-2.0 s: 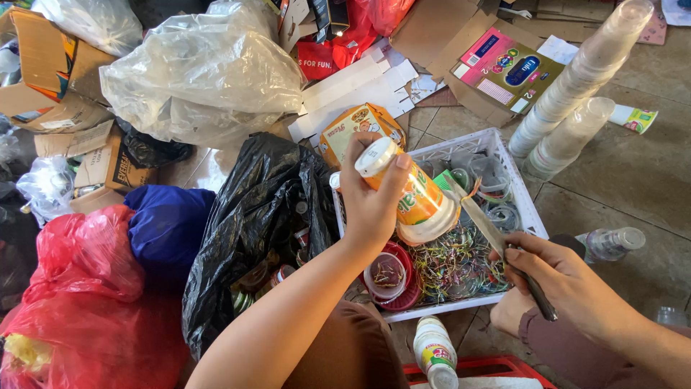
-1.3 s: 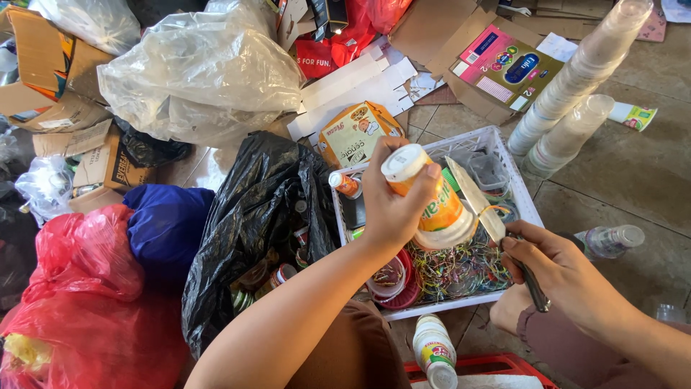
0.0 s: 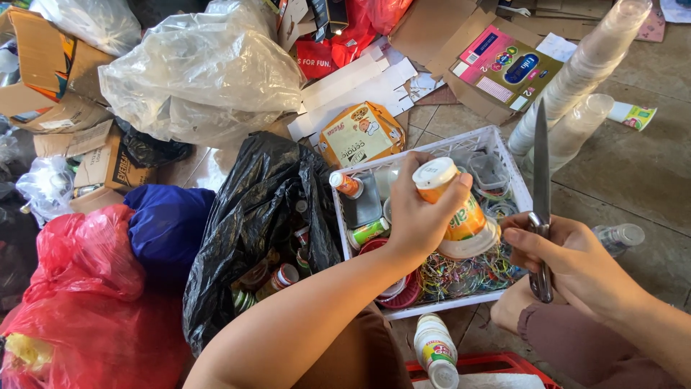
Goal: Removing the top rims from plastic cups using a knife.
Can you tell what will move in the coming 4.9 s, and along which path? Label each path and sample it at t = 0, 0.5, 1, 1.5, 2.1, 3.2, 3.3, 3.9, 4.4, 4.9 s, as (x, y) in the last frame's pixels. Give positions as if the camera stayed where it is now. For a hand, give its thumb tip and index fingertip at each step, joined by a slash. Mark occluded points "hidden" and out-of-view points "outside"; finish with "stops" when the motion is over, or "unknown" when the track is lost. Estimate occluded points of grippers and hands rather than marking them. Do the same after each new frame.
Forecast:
kitchen knife with dark handle: (541, 205) (540, 213) (567, 210) (574, 197) (630, 199) (530, 236) (530, 239) (552, 233) (617, 260) (629, 302)
orange-labelled plastic cup: (456, 209) (462, 211) (436, 195) (447, 202) (502, 206) (473, 210) (475, 209) (473, 212) (504, 227) (482, 243)
left hand: (465, 183)/(444, 169) (482, 197)/(452, 176) (424, 159)/(423, 158) (433, 162)/(448, 174) (486, 202)/(513, 213) (447, 219)/(500, 213) (450, 220)/(509, 214) (452, 226)/(514, 219) (495, 248)/(546, 237) (469, 276)/(516, 237)
right hand: (516, 237)/(505, 233) (503, 248)/(506, 258) (526, 254)/(529, 252) (535, 228)/(524, 201) (551, 231)/(552, 227) (530, 247)/(524, 255) (532, 250)/(523, 257) (549, 251)/(536, 255) (610, 275)/(591, 278) (619, 317)/(600, 319)

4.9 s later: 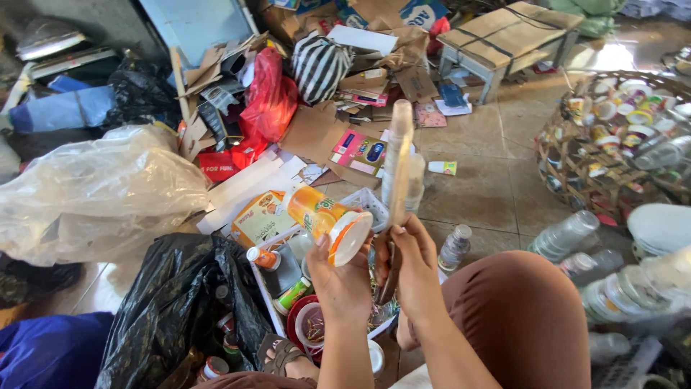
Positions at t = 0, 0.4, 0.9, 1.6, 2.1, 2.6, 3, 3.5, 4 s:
kitchen knife with dark handle: (395, 219) (381, 207) (383, 233) (375, 229) (381, 226) (375, 227) (367, 234) (369, 232) (373, 228)
orange-labelled plastic cup: (326, 220) (331, 231) (338, 238) (337, 233) (341, 234) (338, 235) (329, 237) (332, 236) (337, 234)
left hand: (322, 240)/(345, 214) (330, 236)/(348, 224) (328, 249)/(349, 229) (333, 242)/(355, 227) (350, 249)/(341, 227) (347, 250)/(336, 230) (335, 249)/(324, 231) (340, 251)/(329, 233) (347, 249)/(334, 231)
right hand: (396, 230)/(388, 234) (384, 213)/(377, 215) (388, 241)/(384, 246) (381, 235)/(376, 240) (387, 231)/(381, 236) (379, 230)/(374, 237) (371, 239)/(365, 246) (374, 237)/(367, 241) (378, 230)/(372, 233)

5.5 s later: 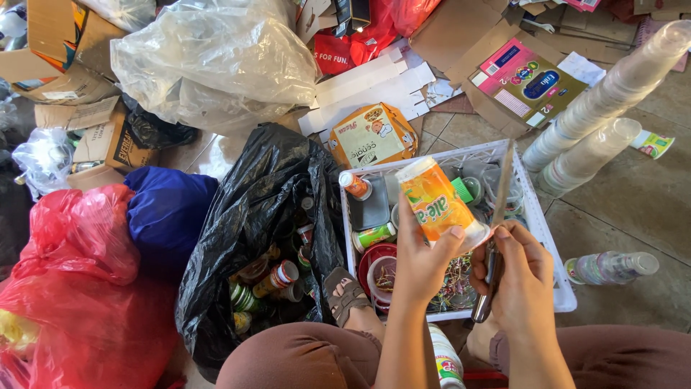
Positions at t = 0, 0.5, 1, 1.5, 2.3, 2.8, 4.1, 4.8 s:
kitchen knife with dark handle: (496, 229) (478, 238) (479, 244) (489, 241) (467, 244) (472, 246) (462, 248) (472, 246)
orange-labelled plastic cup: (438, 205) (415, 205) (419, 207) (433, 213) (402, 197) (410, 197) (389, 196) (421, 196)
left hand: (455, 233)/(423, 184) (432, 231)/(396, 185) (440, 236)/(395, 183) (455, 244)/(417, 187) (412, 240)/(369, 176) (425, 227)/(378, 177) (421, 219)/(350, 182) (446, 239)/(382, 170)
right hand: (502, 232)/(493, 237) (484, 242)/(472, 253) (483, 247)/(470, 253) (495, 245)/(484, 246) (472, 244)/(465, 254) (477, 243)/(468, 256) (466, 244)/(461, 258) (475, 240)/(467, 250)

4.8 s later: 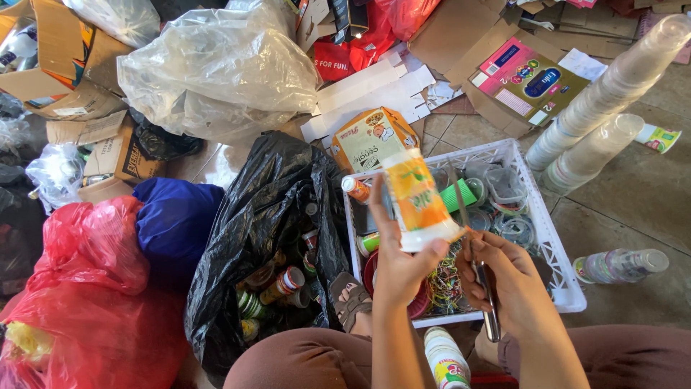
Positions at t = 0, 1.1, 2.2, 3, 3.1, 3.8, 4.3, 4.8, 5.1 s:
kitchen knife with dark handle: (473, 249) (463, 249) (473, 247) (514, 249) (515, 249) (517, 248) (519, 251) (556, 232) (519, 224)
orange-labelled plastic cup: (419, 201) (392, 197) (412, 206) (442, 237) (442, 237) (447, 234) (436, 224) (426, 232) (444, 232)
left hand: (444, 244)/(379, 177) (423, 235)/(355, 186) (440, 255)/(371, 186) (467, 267)/(407, 183) (468, 267)/(410, 184) (467, 269)/(416, 184) (466, 270)/(407, 180) (448, 281)/(398, 185) (466, 283)/(412, 182)
right hand: (476, 242)/(469, 253) (469, 251)/(464, 260) (480, 250)/(472, 259) (485, 245)/(484, 241) (486, 244)/(486, 240) (489, 248)/(488, 242) (488, 251)/(486, 245) (530, 222)/(528, 221) (489, 237)/(564, 189)

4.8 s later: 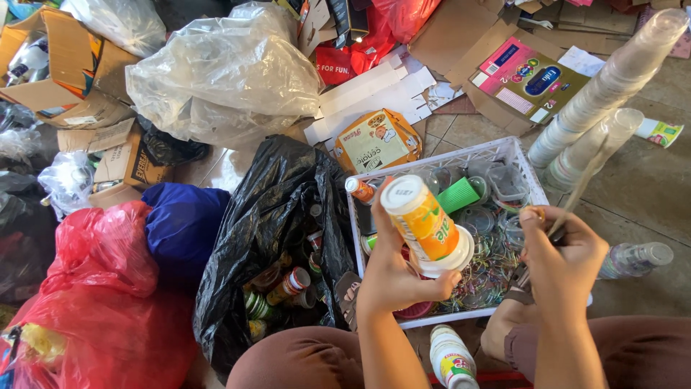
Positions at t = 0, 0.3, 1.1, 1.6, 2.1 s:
kitchen knife with dark handle: (556, 225) (520, 219) (595, 223) (481, 248) (470, 264)
orange-labelled plastic cup: (425, 226) (443, 225) (468, 348) (466, 359) (462, 357)
left hand: (448, 274)/(397, 180) (466, 275)/(411, 177) (471, 380)/(430, 325) outside/(444, 341) outside/(448, 340)
right hand: (530, 216)/(528, 215) (489, 231)/(564, 182) (556, 237)/(629, 184) (469, 267)/(498, 230) (456, 282)/(472, 244)

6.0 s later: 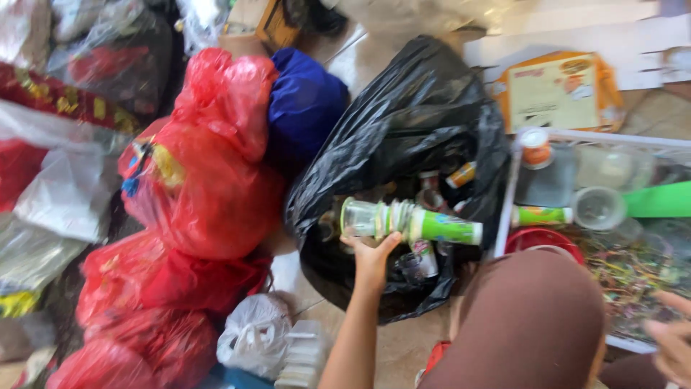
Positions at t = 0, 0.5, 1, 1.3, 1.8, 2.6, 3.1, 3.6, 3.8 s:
kitchen knife with dark handle: hidden outside outside outside (673, 290) outside outside outside outside
stack of green and clear plastic cups: (408, 223) (639, 226) (675, 239) (648, 225) (596, 167) (614, 200) (638, 221) (665, 202) (664, 199)
left hand: (394, 236)/(346, 232) (684, 243)/(580, 170) outside/(649, 189) (661, 227)/(607, 196) (643, 162)/(536, 136) (620, 186)/(597, 156) (687, 215)/(606, 164) outside/(632, 151) outside/(616, 154)
right hand: (659, 331)/(659, 295) outside outside/(676, 298) outside/(663, 279) (687, 306)/outside outside/(678, 264) (657, 293)/(648, 296) outside/(690, 309) outside

